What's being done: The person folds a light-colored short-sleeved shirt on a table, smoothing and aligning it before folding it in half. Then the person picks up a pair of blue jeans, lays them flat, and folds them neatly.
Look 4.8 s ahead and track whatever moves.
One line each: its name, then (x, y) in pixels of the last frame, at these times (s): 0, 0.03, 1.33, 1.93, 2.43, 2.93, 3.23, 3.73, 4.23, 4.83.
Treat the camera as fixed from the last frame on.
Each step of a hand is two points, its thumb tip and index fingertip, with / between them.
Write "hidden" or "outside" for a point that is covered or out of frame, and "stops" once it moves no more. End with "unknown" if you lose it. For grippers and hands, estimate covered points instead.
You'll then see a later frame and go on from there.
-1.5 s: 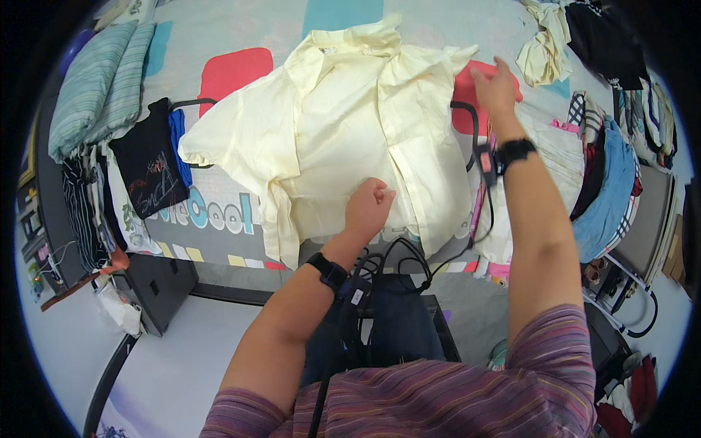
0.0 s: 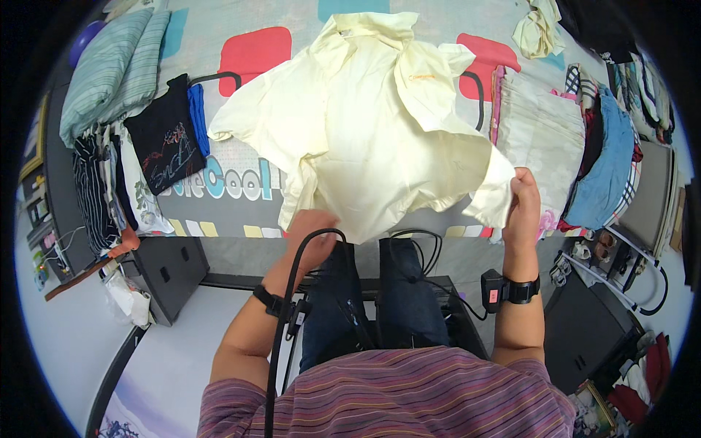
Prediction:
pale yellow short-sleeved shirt: (367, 126) (367, 125) (365, 129) (359, 121) outside (376, 110) (373, 112) (387, 110) (388, 114) (387, 102)
left hand: (331, 228)/(334, 224) (322, 222)/(322, 217) (326, 254)/(319, 240) (228, 127)/(232, 130) unknown
right hand: (513, 183)/(508, 181) (508, 185)/(503, 183) (414, 221)/(427, 200) (479, 124)/(472, 120) unknown

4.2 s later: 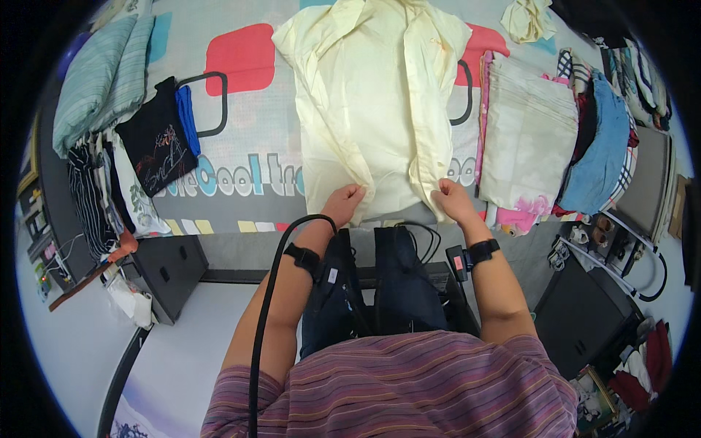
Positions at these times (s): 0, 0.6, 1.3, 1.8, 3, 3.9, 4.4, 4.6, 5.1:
pale yellow short-sleeved shirt: (375, 104) (373, 92) (373, 92) (378, 79) (384, 84) (385, 76) (372, 85) (376, 91) (373, 84)
left hand: (363, 192)/(362, 199) (296, 138)/(293, 143) (278, 117)/(276, 126) (296, 64)/(295, 50) (372, 91)/(352, 83) (388, 22)/(368, 14) (302, 25)/(310, 25) (292, 33)/(294, 30) (330, 25)/(323, 6)
right hand: (436, 192)/(435, 189) (449, 134)/(459, 133) (436, 109)/(438, 113) (336, 50)/(339, 56) (413, 32)/(429, 49) (392, 13)/(412, 26) (436, 18)/(424, 21) (450, 26)/(435, 23) (419, 18)/(439, 7)

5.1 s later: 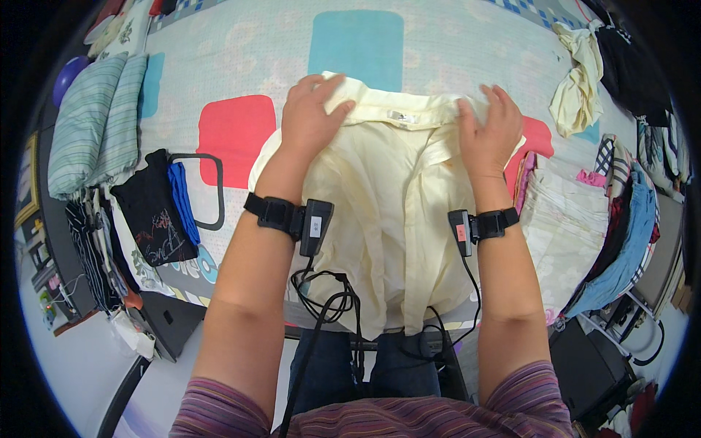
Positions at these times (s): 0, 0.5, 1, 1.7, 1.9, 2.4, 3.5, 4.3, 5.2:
pale yellow short-sleeved shirt: (392, 203) (390, 192) (394, 191) (396, 198) (393, 200) (390, 201) (384, 200) (411, 210) (406, 208)
left hand: (346, 107)/(338, 77) (348, 82)/(330, 78) (392, 87)/(368, 72) (290, 153)/(292, 153) (255, 141)/(249, 140) (240, 158)/(252, 152) (346, 302)/(334, 289) (342, 306)/(336, 301) (333, 205)/(331, 209)
right hand: (459, 109)/(487, 94) (446, 106)/(463, 105) (425, 103)/(432, 90) (491, 151)/(488, 151) (492, 144)/(491, 145) (437, 151)/(438, 150) (379, 90)/(386, 102) (401, 178)/(412, 183) (377, 238)/(389, 243)

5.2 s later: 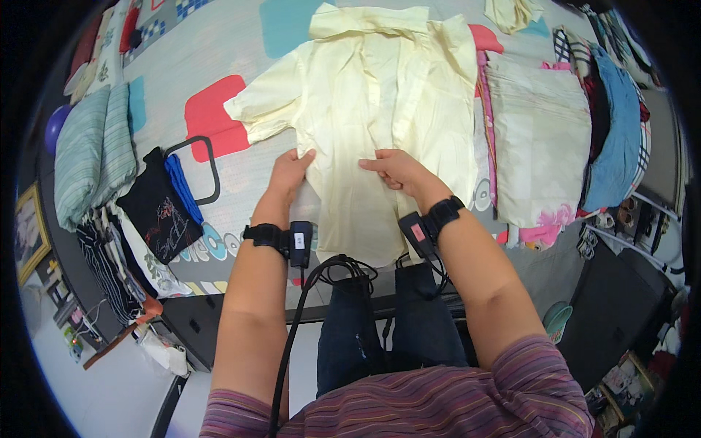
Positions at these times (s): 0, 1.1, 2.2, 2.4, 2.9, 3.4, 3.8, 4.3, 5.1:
pale yellow short-sleeved shirt: (381, 131) (388, 128) (399, 139) (397, 140) (392, 143) (388, 138) (396, 131) (399, 123) (401, 115)
left hand: (315, 151)/(316, 157) (418, 237)/(419, 206) (415, 219)/(401, 195) (411, 218)/(388, 202) (408, 215)/(388, 205) (413, 230)/(393, 222) (387, 153)/(365, 154) (432, 66)/(417, 49) (334, 17)/(303, 39)
right hand: (361, 164)/(375, 168) (436, 215)/(445, 211) (478, 233)/(474, 236) (469, 228)/(461, 232) (480, 223)/(471, 222) (482, 221)/(479, 222) (457, 213)/(468, 211) (428, 202)/(446, 185) (427, 204)/(445, 186)

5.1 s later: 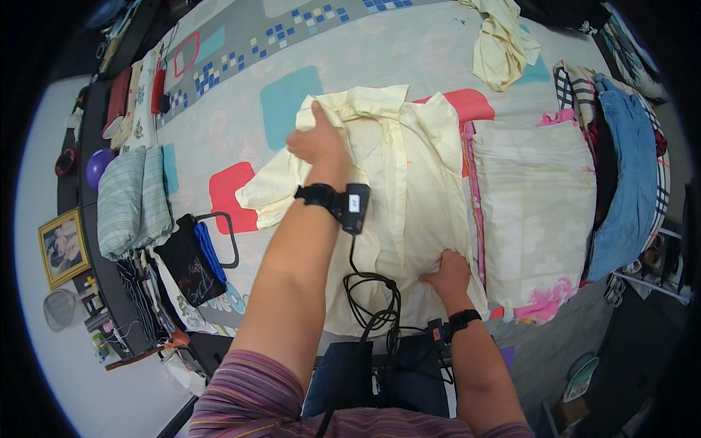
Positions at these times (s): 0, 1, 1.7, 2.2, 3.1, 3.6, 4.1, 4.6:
pale yellow short-sleeved shirt: (389, 203) (367, 198) (367, 207) (363, 205) (363, 199) stops
left hand: (322, 106)/(299, 128) (301, 121)/(305, 103) (304, 119)/(308, 108) (300, 113)/(297, 113) (330, 100)/(327, 99) (351, 118)/(354, 101) (354, 119)/(352, 118) (351, 121)/(350, 120)
right hand: (423, 280)/(442, 263) (391, 116)/(410, 116) (408, 126)/(413, 111) (399, 127)/(410, 118) (381, 116)/(396, 121) (359, 126)/(371, 115) (374, 129)/(368, 118) (420, 116)/(428, 103)

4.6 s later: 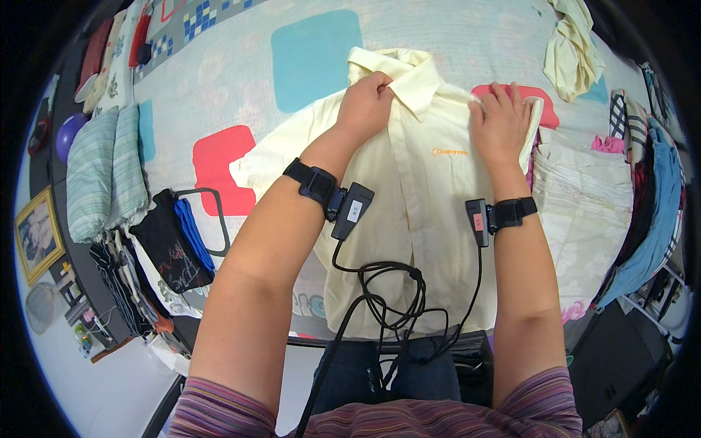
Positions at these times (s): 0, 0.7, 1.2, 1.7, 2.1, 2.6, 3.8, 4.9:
pale yellow short-sleeved shirt: (403, 192) (410, 194) (408, 195) (405, 193) (404, 188) (400, 184) (410, 209) (410, 222)
left hand: (393, 89)/(388, 87) (439, 69)/(418, 64) (416, 57)/(411, 53) (343, 57)/(342, 74) (357, 69)/(357, 66) (338, 95)/(329, 100) (384, 343)/(389, 329) (395, 340)/(396, 333)
right hand: (479, 101)/(489, 90) (472, 105)/(477, 103) (466, 114)/(480, 97) (404, 144)/(404, 114) (395, 148)/(399, 116) (396, 149)/(399, 118) (415, 318)/(416, 315) (408, 297)/(402, 291)

